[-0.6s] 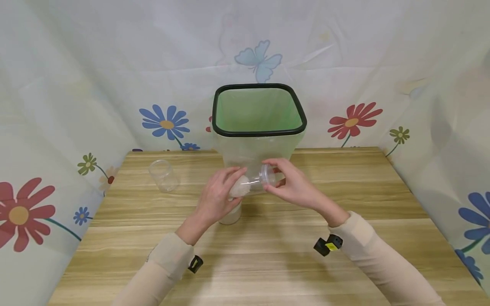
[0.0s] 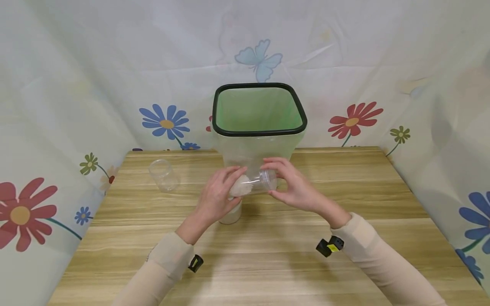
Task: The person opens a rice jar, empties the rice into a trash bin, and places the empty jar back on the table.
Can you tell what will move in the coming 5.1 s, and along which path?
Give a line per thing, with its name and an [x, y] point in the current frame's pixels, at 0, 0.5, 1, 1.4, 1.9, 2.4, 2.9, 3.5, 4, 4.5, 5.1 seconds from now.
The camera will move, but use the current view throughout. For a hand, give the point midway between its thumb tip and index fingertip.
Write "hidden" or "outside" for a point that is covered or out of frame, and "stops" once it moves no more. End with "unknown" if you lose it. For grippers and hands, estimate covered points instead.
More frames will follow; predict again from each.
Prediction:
tall clear plastic rice jar: [248, 183] [249, 182] [249, 181] [249, 181] [248, 180] [244, 180] [240, 182] [238, 183] [237, 184] stops
clear plastic screw lid: [269, 179] [270, 175] [270, 175] [271, 177] [276, 174] [284, 178] [290, 188] [305, 188] [317, 188] [322, 189] [321, 189]
left hand: [247, 182] [248, 183] [248, 182] [248, 181] [245, 181] [240, 181] [236, 181] [234, 183] stops
right hand: [268, 180] [267, 173] [268, 174] [269, 177] [274, 174] [281, 179] [290, 185] [304, 185] [316, 184] [321, 185] [320, 186]

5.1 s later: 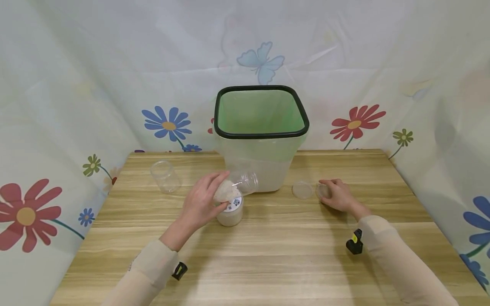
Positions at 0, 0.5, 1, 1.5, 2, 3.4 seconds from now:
tall clear plastic rice jar: [236, 187] [233, 187] [221, 185] [203, 183] [194, 175] [182, 140]
left hand: [233, 187] [229, 187] [217, 187] [200, 185] [192, 178] [181, 146]
right hand: [322, 188] [321, 189] [323, 182] [324, 172] [318, 159] [317, 113]

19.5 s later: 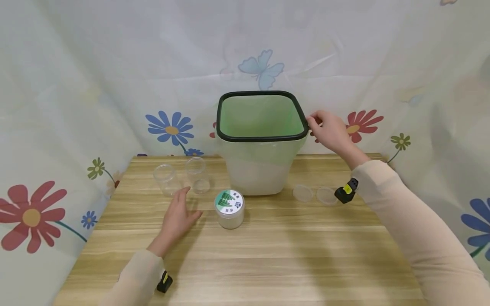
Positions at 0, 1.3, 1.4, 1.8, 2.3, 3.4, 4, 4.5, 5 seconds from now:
rice jar with green and white printed lid: [230, 209] [230, 209] [230, 209] [229, 209] [230, 209] [234, 210] [242, 210] [247, 210] [250, 208]

